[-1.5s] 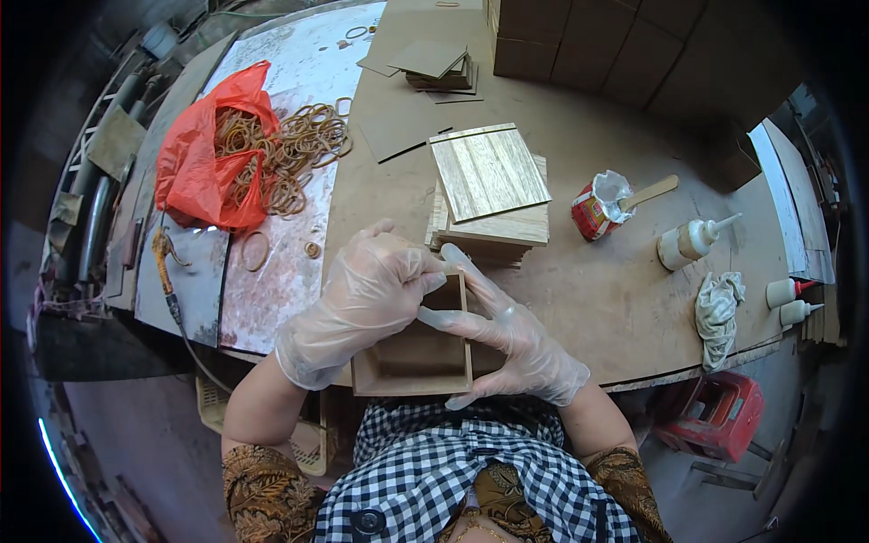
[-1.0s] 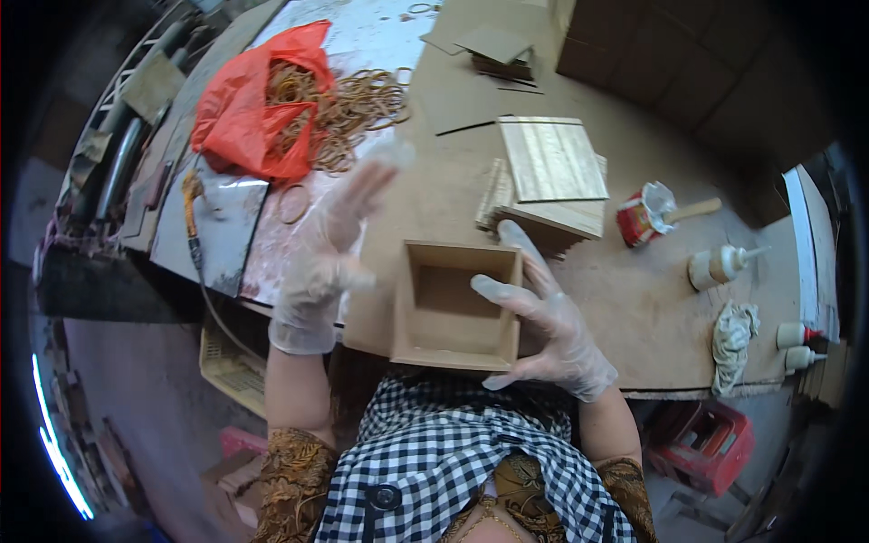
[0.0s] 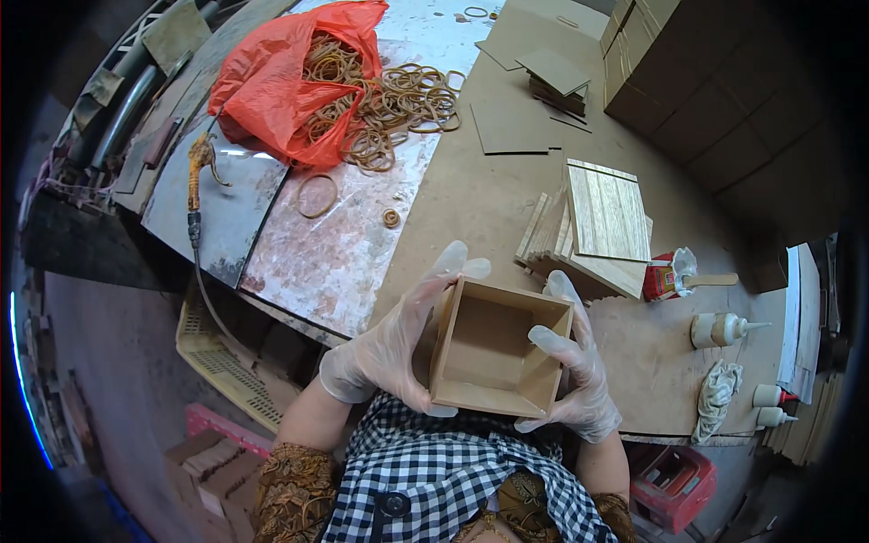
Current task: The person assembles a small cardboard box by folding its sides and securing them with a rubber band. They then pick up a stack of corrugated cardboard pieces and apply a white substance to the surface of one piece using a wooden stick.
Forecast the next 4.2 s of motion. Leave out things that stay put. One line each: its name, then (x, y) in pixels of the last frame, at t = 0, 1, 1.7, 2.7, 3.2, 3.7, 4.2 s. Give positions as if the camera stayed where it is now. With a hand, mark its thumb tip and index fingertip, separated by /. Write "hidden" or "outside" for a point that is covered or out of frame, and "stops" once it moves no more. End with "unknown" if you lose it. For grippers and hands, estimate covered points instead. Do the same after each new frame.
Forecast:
left hand: (446, 422)/(467, 265) (445, 422)/(489, 330) (441, 418)/(483, 328) (434, 402)/(439, 263) (335, 208)/(333, 202) (375, 154)/(358, 149) (331, 113)/(336, 122)
right hand: (516, 428)/(527, 340) (527, 430)/(527, 345) (516, 417)/(544, 356) (524, 438)/(565, 305) (605, 430)/(610, 315) (623, 409)/(613, 319) (657, 401)/(652, 339)

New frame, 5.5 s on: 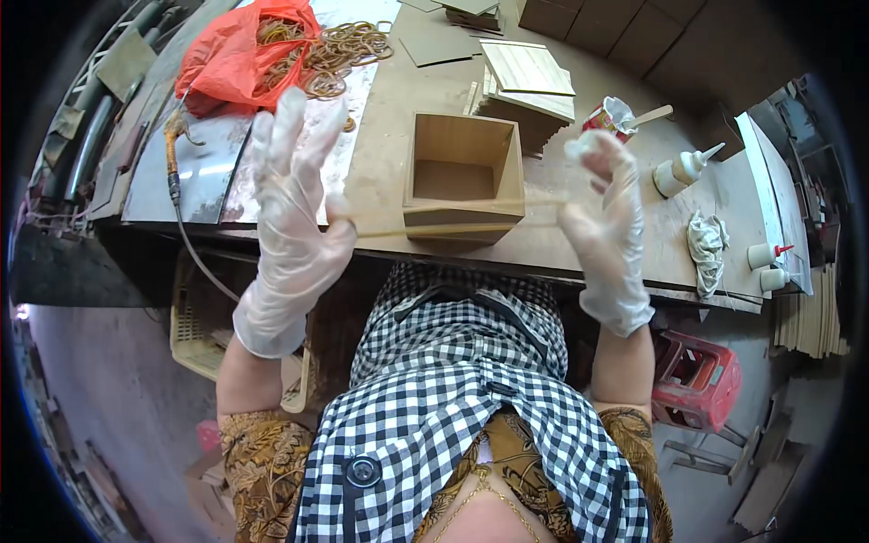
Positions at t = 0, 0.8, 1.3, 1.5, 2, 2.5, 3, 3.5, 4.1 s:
small open brown box: (464, 176) (462, 172) (461, 207) (462, 214) (457, 215) (455, 233) (460, 198) (458, 180) (458, 176)
tan rubber band: (455, 217) (461, 195) (456, 160) (455, 153) (455, 156) (454, 165) hidden hidden hidden
left hand: (324, 203)/(347, 113) (418, 195)/(415, 99) (391, 163)/(392, 125) (388, 162)/(391, 127) (390, 168)/(386, 132) (403, 185)/(398, 172) (415, 245)/(384, 141) (429, 146)/(401, 107) (370, 140)/(360, 122)
right hand: (571, 201)/(596, 137) (515, 199)/(519, 126) (519, 166)/(511, 150) (518, 160)/(510, 151) (519, 160)/(511, 157) (512, 192)/(520, 169) (553, 173)/(519, 142) (525, 160)/(504, 125) (570, 154)/(519, 123)

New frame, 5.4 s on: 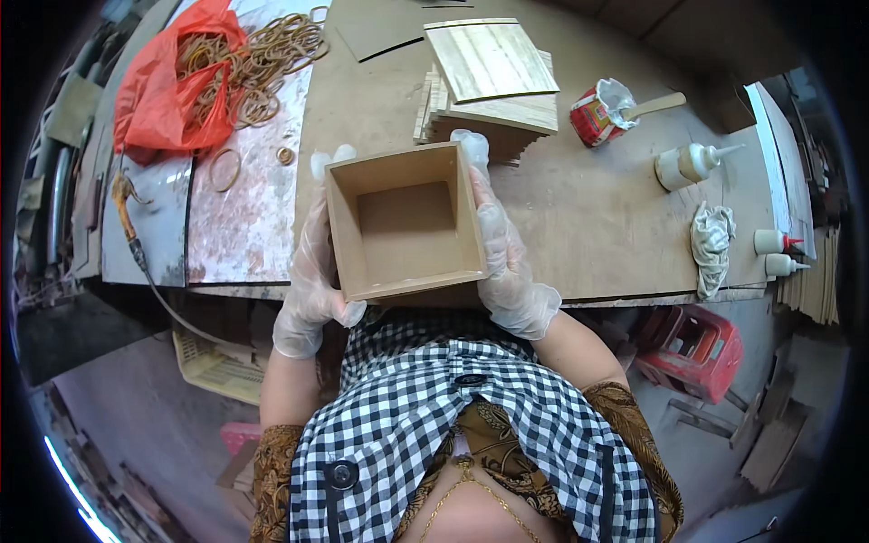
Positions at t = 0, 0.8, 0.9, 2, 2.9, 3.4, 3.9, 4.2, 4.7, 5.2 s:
small open brown box: (405, 223) (423, 242) (426, 243) (374, 273) (297, 234) (309, 231) (391, 218) (434, 181) (431, 162) (442, 70)
tan rubber band: hidden (425, 222) (431, 225) (379, 237) (272, 167) (287, 164) (395, 116) (443, 78) (439, 69) outside
left hand: (372, 325)/(337, 173) (356, 234)/(346, 175) (367, 243)/(354, 176) (221, 253)/(353, 168) (284, 242)/(366, 205) (273, 240)/(348, 193) (296, 129)/(377, 120) (289, 237)/(257, 30) (434, 371)/(474, 317) (214, 395)/(108, 66)
right hand: (485, 217)/(464, 164) (501, 169)/(463, 156) (506, 172)/(468, 158) (438, 262)/(432, 162) (437, 254)/(379, 192) (459, 219)/(429, 149) (477, 213)/(442, 125) (534, 172)/(528, 134) (521, 140)/(508, 99) (571, 9)/(549, 5)

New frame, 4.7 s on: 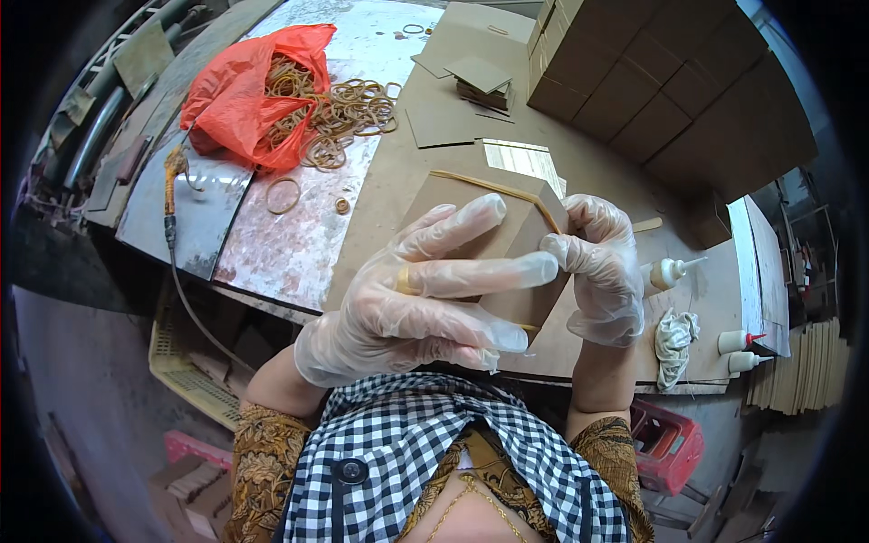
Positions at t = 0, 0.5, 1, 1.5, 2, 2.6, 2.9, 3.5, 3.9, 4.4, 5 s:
small open brown box: (482, 247) (502, 193) (534, 168) (538, 163) (545, 161) (580, 99) (572, 134) stops
tan rubber band: (500, 187) (525, 112) hidden hidden hidden hidden (559, 126) (569, 134) stops
thick stack of grooved panels: (523, 162) (523, 162) (523, 162) (523, 162) (523, 162) (523, 162) (523, 162) (523, 162) (513, 169) (501, 194) (530, 198)
left hand: (472, 372)/(507, 335) (399, 322)/(381, 106) (369, 202)/(388, 187) (415, 231)/(429, 212) (424, 233)/(437, 216) (415, 226)/(429, 209) (422, 230)/(430, 206) (501, 223)/(502, 127) (491, 128)/(482, 99) (457, 165)/(454, 151) (488, 178)/(464, 171)
right hand: (542, 245)/(538, 218) (588, 170)/(576, 161) (612, 138)/(595, 130) (605, 152)/(588, 140) (596, 161)/(582, 151) (628, 92)/(614, 89) (563, 138)/(571, 131) (542, 182)/(561, 147) (538, 171)/(558, 148) (546, 165)/(553, 152) (555, 183)/(533, 180)

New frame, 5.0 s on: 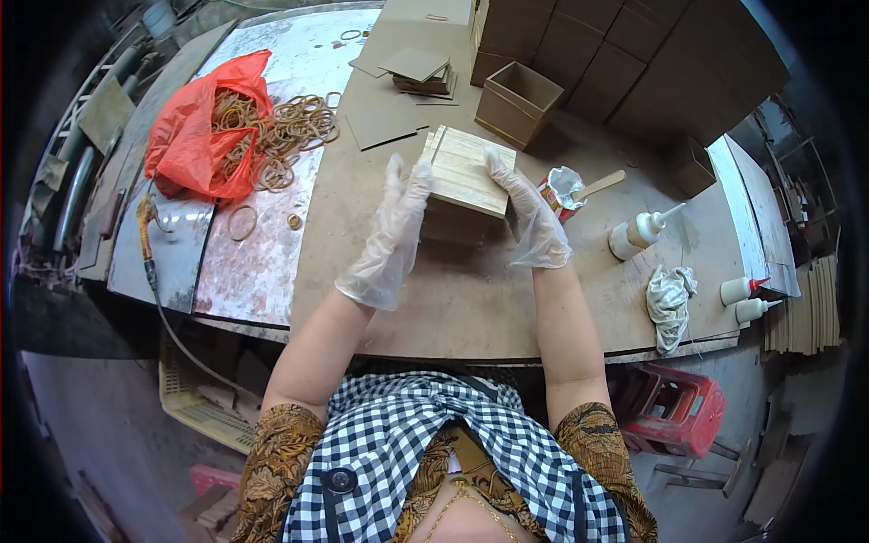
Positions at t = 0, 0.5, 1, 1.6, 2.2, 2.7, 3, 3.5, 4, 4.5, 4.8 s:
thick stack of grooved panels: (467, 175) (456, 180) (435, 197) (430, 221) (433, 258) (441, 246) (451, 210) (427, 222) (342, 298) (367, 243) (398, 233)
short stack of grooved panels: hidden hidden hidden hidden (443, 214) hidden hidden hidden (438, 221) (449, 158) (449, 160)
left hand: (423, 164)/(407, 163) (425, 173)/(422, 164) (405, 156)/(413, 149) (389, 188)/(407, 183) (413, 257)/(375, 210) (427, 248)/(390, 201) (438, 204)/(406, 172) (413, 222)/(367, 162) (314, 302)/(319, 248) (351, 253)/(334, 206) (403, 271)/(337, 185)
right hand: (496, 155)/(480, 157) (508, 145)/(472, 156) (506, 214)/(483, 203) (477, 191)/(478, 226) (497, 219)/(466, 223) (498, 241)/(453, 231) (503, 201)/(465, 193) (476, 226)/(465, 196) (427, 327)/(408, 273) (451, 229)/(436, 177) (443, 299)/(453, 202)

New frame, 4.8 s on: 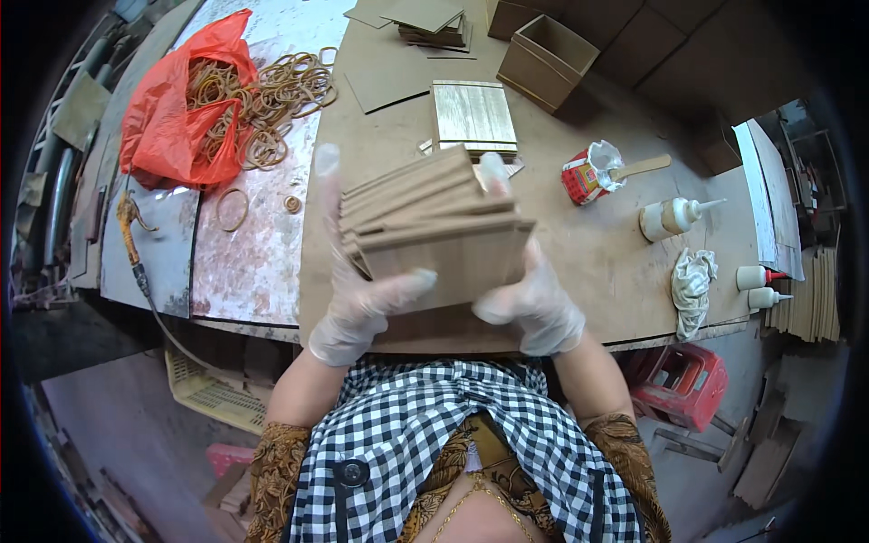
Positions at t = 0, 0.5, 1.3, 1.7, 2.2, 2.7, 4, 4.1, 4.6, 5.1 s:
thick stack of grooved panels: (432, 238) (457, 279) (490, 253) (486, 256) (479, 263) (469, 264) (473, 269) (473, 267) (473, 266) (474, 274)
left hand: (436, 278)/(342, 164) (412, 323)/(413, 192) (405, 288)/(430, 189) (481, 324)/(431, 198) (445, 330)/(441, 188) (451, 327)/(420, 197) (458, 335)/(447, 256) (460, 335)/(448, 255) (448, 336)/(450, 263) (449, 299)/(466, 248)
right hand: (481, 308)/(484, 181) (488, 328)/(473, 217) (558, 321)/(558, 187) (530, 273)/(555, 194) (621, 330)/(563, 214) (601, 307)/(550, 212) (530, 253)/(524, 217) (527, 248)/(526, 215) (530, 244)/(525, 214) (525, 255)/(526, 220)

